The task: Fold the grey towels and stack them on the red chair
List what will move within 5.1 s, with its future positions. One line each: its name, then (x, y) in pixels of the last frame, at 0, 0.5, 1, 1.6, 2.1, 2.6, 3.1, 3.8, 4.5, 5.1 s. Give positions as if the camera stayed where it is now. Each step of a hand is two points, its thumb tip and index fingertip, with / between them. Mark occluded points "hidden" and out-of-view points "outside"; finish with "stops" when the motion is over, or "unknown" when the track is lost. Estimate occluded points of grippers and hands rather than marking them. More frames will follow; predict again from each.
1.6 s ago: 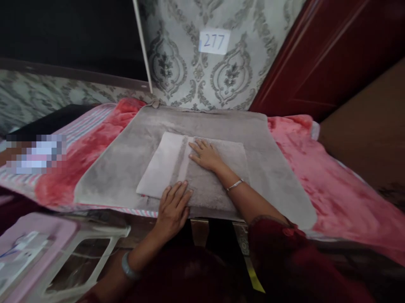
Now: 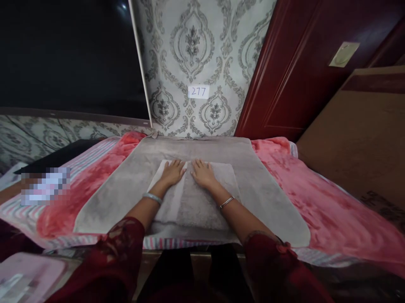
left hand: (184, 167)/(184, 160) (184, 168)/(185, 162) (185, 169)/(185, 162) (185, 169)/(186, 162) (178, 167)/(180, 163) (177, 168)/(180, 162) (177, 167)/(180, 162) (157, 156)/(168, 155) (160, 155)/(169, 155) (162, 154)/(170, 157)
right hand: (191, 172)/(191, 162) (220, 170)/(223, 165) (196, 191)/(200, 175) (223, 222)/(228, 202) (211, 198)/(210, 185) (183, 173)/(185, 164) (216, 170)/(220, 165) (166, 178)/(167, 168) (164, 207)/(165, 189) (178, 170)/(178, 159)

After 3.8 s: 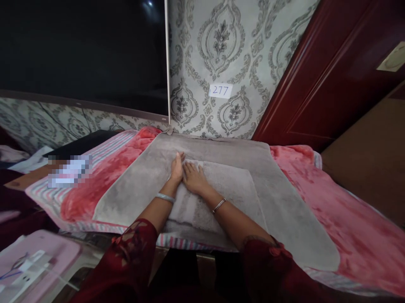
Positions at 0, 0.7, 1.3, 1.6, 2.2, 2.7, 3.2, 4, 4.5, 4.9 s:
left hand: (174, 152)/(184, 152) (178, 151)/(185, 153) (179, 151)/(186, 154) (180, 152)/(186, 155) (180, 153)/(187, 155) (204, 172)/(206, 164) (204, 171)/(205, 163) (204, 171)/(206, 163) (203, 169)/(205, 163) (194, 166)/(187, 159)
right hand: (182, 176)/(182, 165) (180, 205)/(180, 186) (195, 169)/(194, 157) (192, 170)/(192, 161) (188, 242)/(177, 216) (212, 172)/(212, 162) (228, 173)/(231, 166) (202, 207)/(206, 188) (244, 216)/(245, 198) (249, 217)/(251, 202)

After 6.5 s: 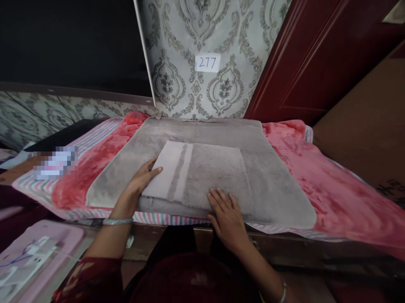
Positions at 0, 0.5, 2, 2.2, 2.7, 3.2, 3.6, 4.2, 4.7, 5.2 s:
left hand: (165, 168)/(163, 159) (165, 167)/(163, 160) (167, 174)/(166, 171) (162, 170)/(158, 162) (186, 157)/(183, 148) (185, 159)/(183, 149) (185, 159)/(183, 149) (186, 158)/(184, 148) (186, 157)/(184, 148) (169, 156)/(163, 148)
right hand: (213, 212)/(206, 193) (247, 173)/(243, 179) (235, 164)/(234, 162) (237, 165)/(237, 161) (210, 160)/(211, 151) (186, 155)/(185, 147) (218, 151)/(221, 146) (205, 175)/(206, 161) (239, 180)/(241, 169) (242, 183)/(243, 170)

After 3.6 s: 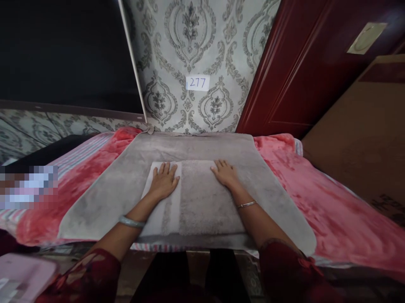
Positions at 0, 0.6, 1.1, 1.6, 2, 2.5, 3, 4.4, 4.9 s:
small folded grey towel: (192, 194) (192, 194) (192, 194) (192, 194) (192, 194) (192, 194) (192, 194) (196, 143) (191, 190)
left hand: (177, 177)/(175, 166) (178, 176)/(176, 165) (178, 175)/(176, 165) (160, 175)/(154, 166) (148, 199)/(146, 183) (141, 216)/(143, 186) (141, 210)/(152, 196) (173, 83)/(164, 81) unknown
right hand: (212, 167)/(214, 161) (198, 196)/(199, 179) (234, 200)/(236, 187) (237, 203)/(237, 188) (238, 204)/(238, 189) (235, 230)/(237, 203) (234, 230)/(237, 203) (248, 186)/(244, 179) (228, 167)/(226, 171)

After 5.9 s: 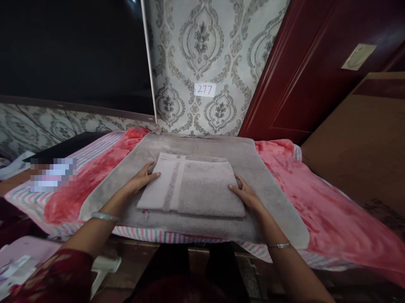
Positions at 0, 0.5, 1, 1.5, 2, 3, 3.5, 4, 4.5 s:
small folded grey towel: (193, 183) (193, 183) (193, 183) (193, 183) (193, 183) (193, 183) (193, 183) (193, 186) (196, 163)
left hand: (163, 172)/(158, 163) (163, 173)/(164, 163) (196, 180)/(197, 168) (182, 172)/(182, 163) (175, 170)/(174, 160) (167, 166)/(160, 158) (163, 165)/(157, 162) (162, 163)/(161, 161) unknown
right hand: (228, 184)/(231, 173) (231, 182)/(230, 172) (201, 176)/(201, 167) (211, 175)/(214, 165) (178, 191)/(180, 178) (224, 180)/(228, 170) (225, 170)/(228, 167) (224, 165)/(223, 163) (234, 147)/(235, 146)

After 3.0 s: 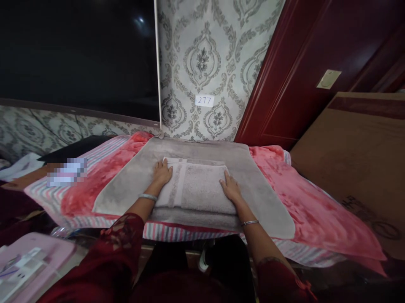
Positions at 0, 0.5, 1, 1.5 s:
small folded grey towel: (196, 184) (196, 184) (194, 184) (198, 163)
right hand: (222, 180)/(225, 172) (222, 172)/(225, 170) (221, 167)/(221, 166) (230, 150)/(231, 149)

